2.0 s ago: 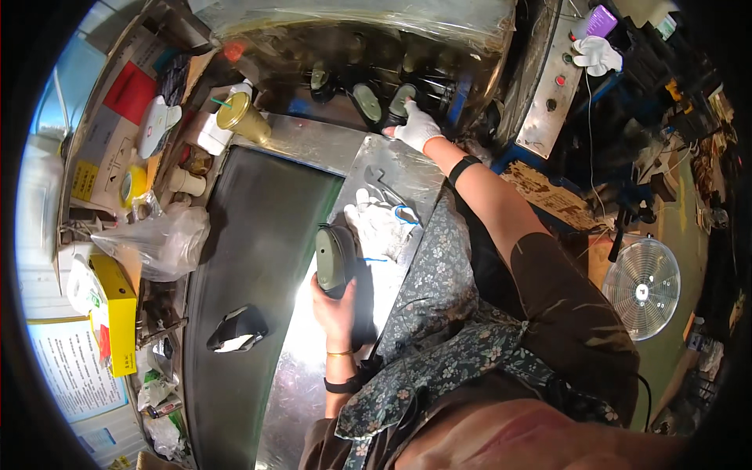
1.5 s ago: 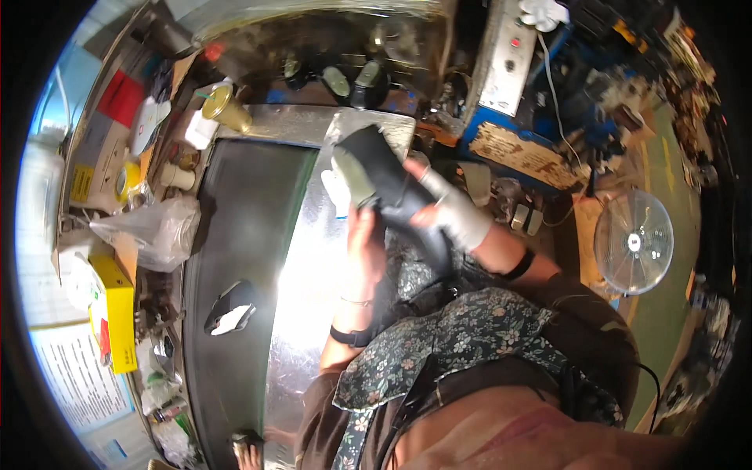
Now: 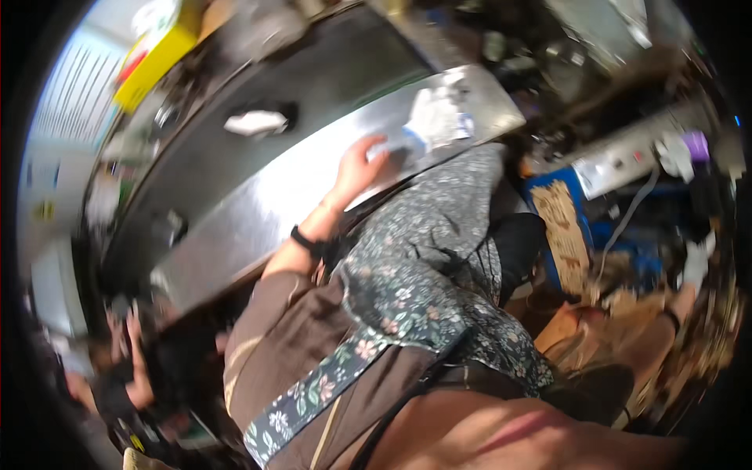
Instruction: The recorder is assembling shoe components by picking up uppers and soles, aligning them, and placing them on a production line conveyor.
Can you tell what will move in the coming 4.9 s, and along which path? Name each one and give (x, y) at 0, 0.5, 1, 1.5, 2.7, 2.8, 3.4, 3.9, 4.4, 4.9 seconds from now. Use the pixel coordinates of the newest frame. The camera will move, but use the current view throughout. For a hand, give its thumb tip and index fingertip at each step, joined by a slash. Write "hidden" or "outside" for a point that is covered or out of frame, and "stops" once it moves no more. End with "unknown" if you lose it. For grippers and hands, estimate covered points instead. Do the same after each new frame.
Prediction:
black shoe with olive sole: hidden (679, 263) (679, 263) (679, 263) (679, 263) (679, 263) (679, 263) (679, 263) (679, 263) (700, 239)
black shoe with olive sole: (261, 120) (261, 120) (321, 113) (461, 242) (434, 201) (433, 199) (433, 199) (436, 192) (371, 138) (361, 139)
left hand: (389, 159)/(383, 144) (316, 100)/(311, 86) (317, 131)/(315, 135) (476, 239)/(485, 221) (447, 187)/(447, 164) (448, 186)/(448, 165) (426, 149)/(440, 155) (430, 187)/(418, 159) (374, 174)/(351, 139) (385, 190)/(389, 172)
right hand: (694, 237)/(708, 233) (689, 211)/(693, 194) (478, 179)/(479, 171) (473, 264)/(473, 241) (445, 200)/(453, 213) (450, 199)/(458, 210) (447, 198)/(460, 190) (441, 193)/(459, 178) (539, 163)/(538, 151) (669, 254)/(693, 255)

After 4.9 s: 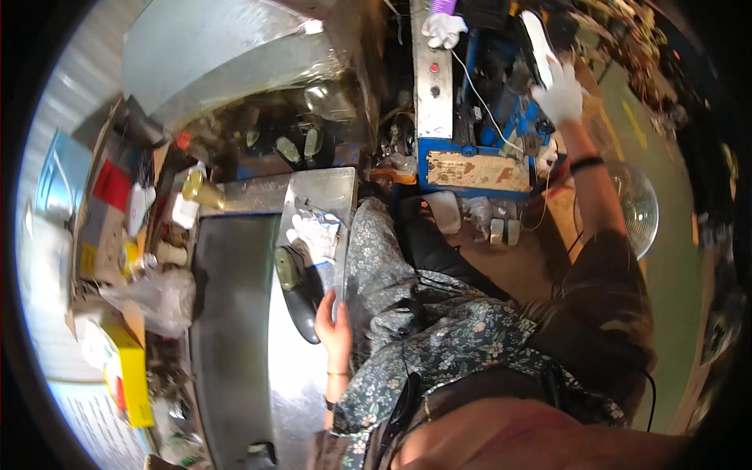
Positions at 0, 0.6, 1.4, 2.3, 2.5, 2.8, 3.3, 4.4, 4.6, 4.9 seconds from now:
black shoe with olive sole: (536, 49) (369, 305) (259, 166) stops
black shoe with olive sole: (298, 291) (298, 291) (296, 276) (554, 51) (556, 55) (556, 52) (559, 58) (534, 60) stops
black shoe with olive sole: (259, 455) (259, 455) (259, 455) (259, 455) (259, 455) (259, 455) (259, 455) (239, 443) (213, 405) (217, 400)
left hand: (343, 305)/(333, 292) (370, 294)/(356, 270) (316, 293)/(277, 282) (339, 311)/(332, 298) (346, 303)/(339, 290) (374, 294)/(368, 283) (397, 290)/(392, 276) (251, 416)/(256, 428) (243, 398)/(221, 404) (250, 393)/(236, 414)
right hand: (539, 89)/(550, 61) (403, 280)/(376, 257) (276, 212)/(271, 196) (547, 77)/(556, 54) (557, 75)/(560, 50) (557, 76)/(558, 51) (537, 85)/(542, 61) (489, 131)/(485, 123) (457, 235)/(454, 228) (458, 236)/(457, 230)

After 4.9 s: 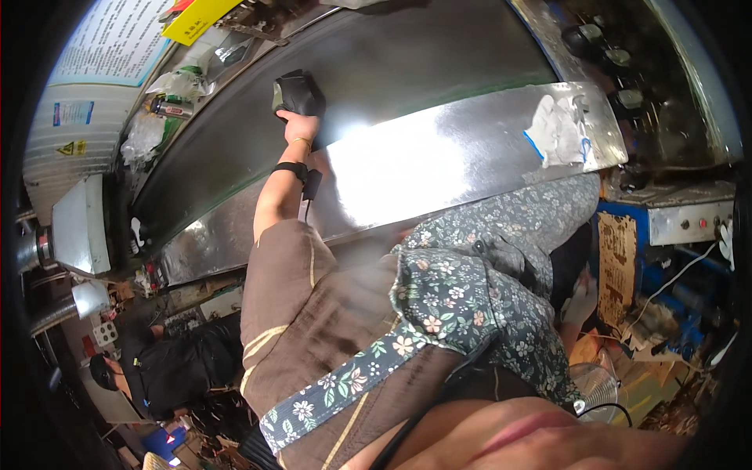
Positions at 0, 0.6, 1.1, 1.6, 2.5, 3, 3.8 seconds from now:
black shoe with olive sole: (298, 94) (578, 220) (551, 244) (543, 233) (546, 209) (554, 210) (506, 136)
left hand: (321, 117)/(283, 116) (550, 229)/(565, 172) (560, 211)/(569, 181) (555, 205)/(560, 185) (554, 170)/(533, 170) (534, 199)/(513, 189) (457, 185)/(480, 163)
right hand: (585, 277)/(587, 272) (603, 179)/(603, 167) (568, 209)/(574, 196) (556, 220)/(541, 230) (540, 206)/(559, 206) (551, 204)/(560, 202) (698, 341)/(709, 352)

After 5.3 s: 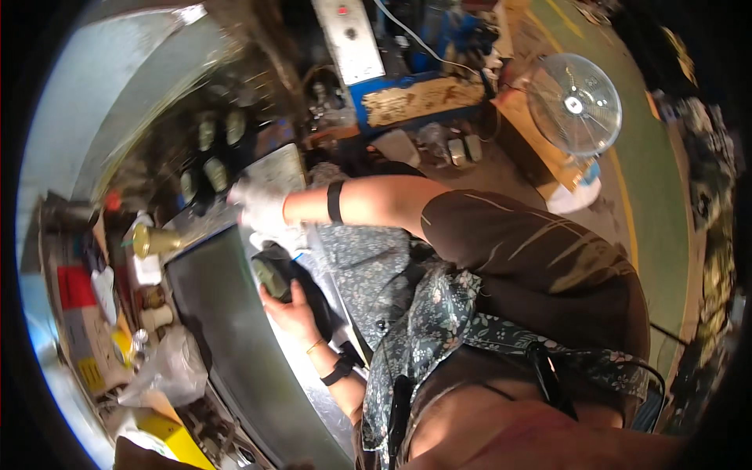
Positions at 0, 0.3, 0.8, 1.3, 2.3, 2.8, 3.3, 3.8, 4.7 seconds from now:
black shoe with olive sole: (286, 288) (311, 262) outside outside outside hidden hidden hidden outside
yellow lidded cup with green straw: (154, 241) (154, 241) (154, 241) (154, 241) (154, 241) (144, 234) (157, 239) (263, 322) (292, 433)
left hand: (294, 282)/(262, 285) (278, 267)/(271, 264) (358, 283)/(345, 271) (366, 273)/(356, 264) (213, 256)/(180, 273) (153, 218)/(136, 232) (169, 238)/(153, 239) (282, 356)/(265, 360) (348, 441)/(319, 466)
right hand: (246, 224)/(238, 201) (320, 292)/(294, 243) (465, 3)/outside outside outside (398, 221)/(397, 216) (387, 218)/(386, 213) (384, 210)/(385, 206) (392, 209)/(394, 204)

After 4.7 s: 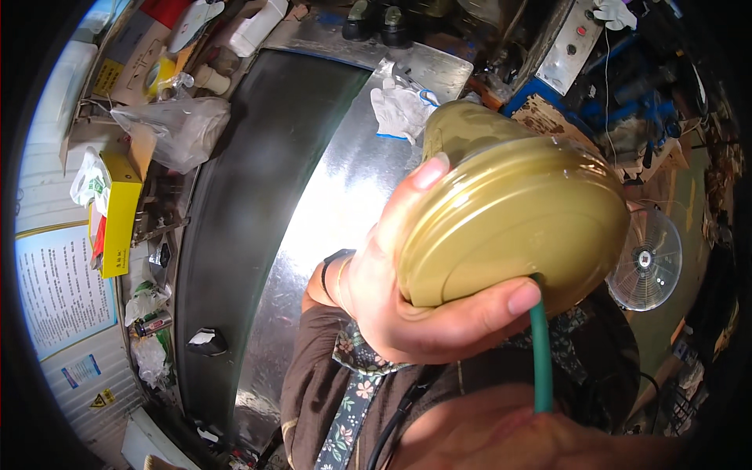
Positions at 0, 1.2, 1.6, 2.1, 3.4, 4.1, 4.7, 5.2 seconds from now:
yellow lidded cup with green straw: (511, 217) (456, 187) (370, 166) (341, 179) stops
small yellow scrap: hidden hidden hidden hidden (431, 230) (410, 174) (373, 185) (242, 273)
left hand: (502, 278)/(526, 268) (449, 241)/(466, 224) (388, 195)/(384, 173) (367, 210)/(349, 179) (398, 242)/(415, 231) (405, 192)/(404, 180) (367, 204)/(364, 188) (248, 278)/(242, 273)
right hand: (500, 172)/(502, 170) (493, 169)/(495, 165) (497, 172)/(499, 170) (497, 172)/(499, 169) (498, 172)/(498, 169) (497, 170)/(499, 167) (493, 170)/(494, 166) (477, 170)/(478, 161)

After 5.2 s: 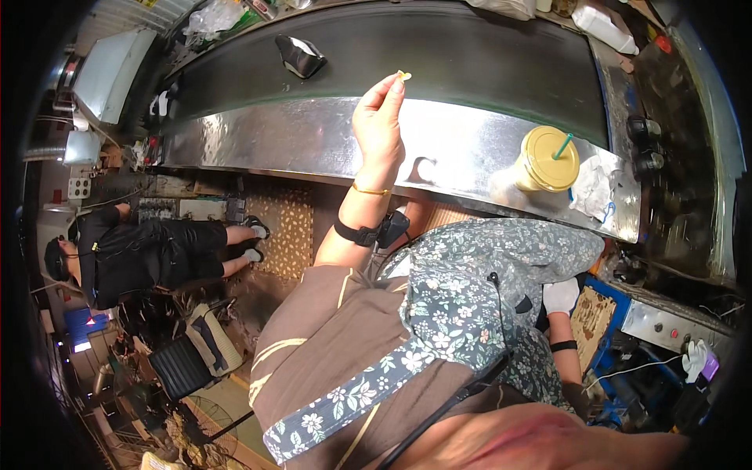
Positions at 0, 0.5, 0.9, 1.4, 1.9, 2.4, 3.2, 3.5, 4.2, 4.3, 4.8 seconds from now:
small yellow scrap: (403, 76) (396, 67) (392, 69) (442, 105) (490, 162) (490, 164) (499, 107) (486, 113) (434, 99) (424, 96) (494, 125)
left hand: (402, 85)/(401, 75) (389, 71)/(394, 66) (383, 74)/(391, 68) (431, 102)/(442, 100) (476, 159)/(487, 150) (479, 161)/(488, 153) (473, 179)/(471, 175) (462, 146)/(460, 125) (419, 103)/(425, 93) (410, 99)/(417, 89) (485, 128)/(497, 121)
right hand: (550, 274)/(557, 273) (551, 280)/(555, 280) (548, 274)/(553, 271) (571, 263)/(573, 263) (501, 188)/(511, 180) (495, 184)/(503, 174) (506, 128)/(511, 119) (496, 131)/(501, 122) (489, 178)/(491, 167) (485, 193)/(487, 186) (481, 207)/(482, 205)

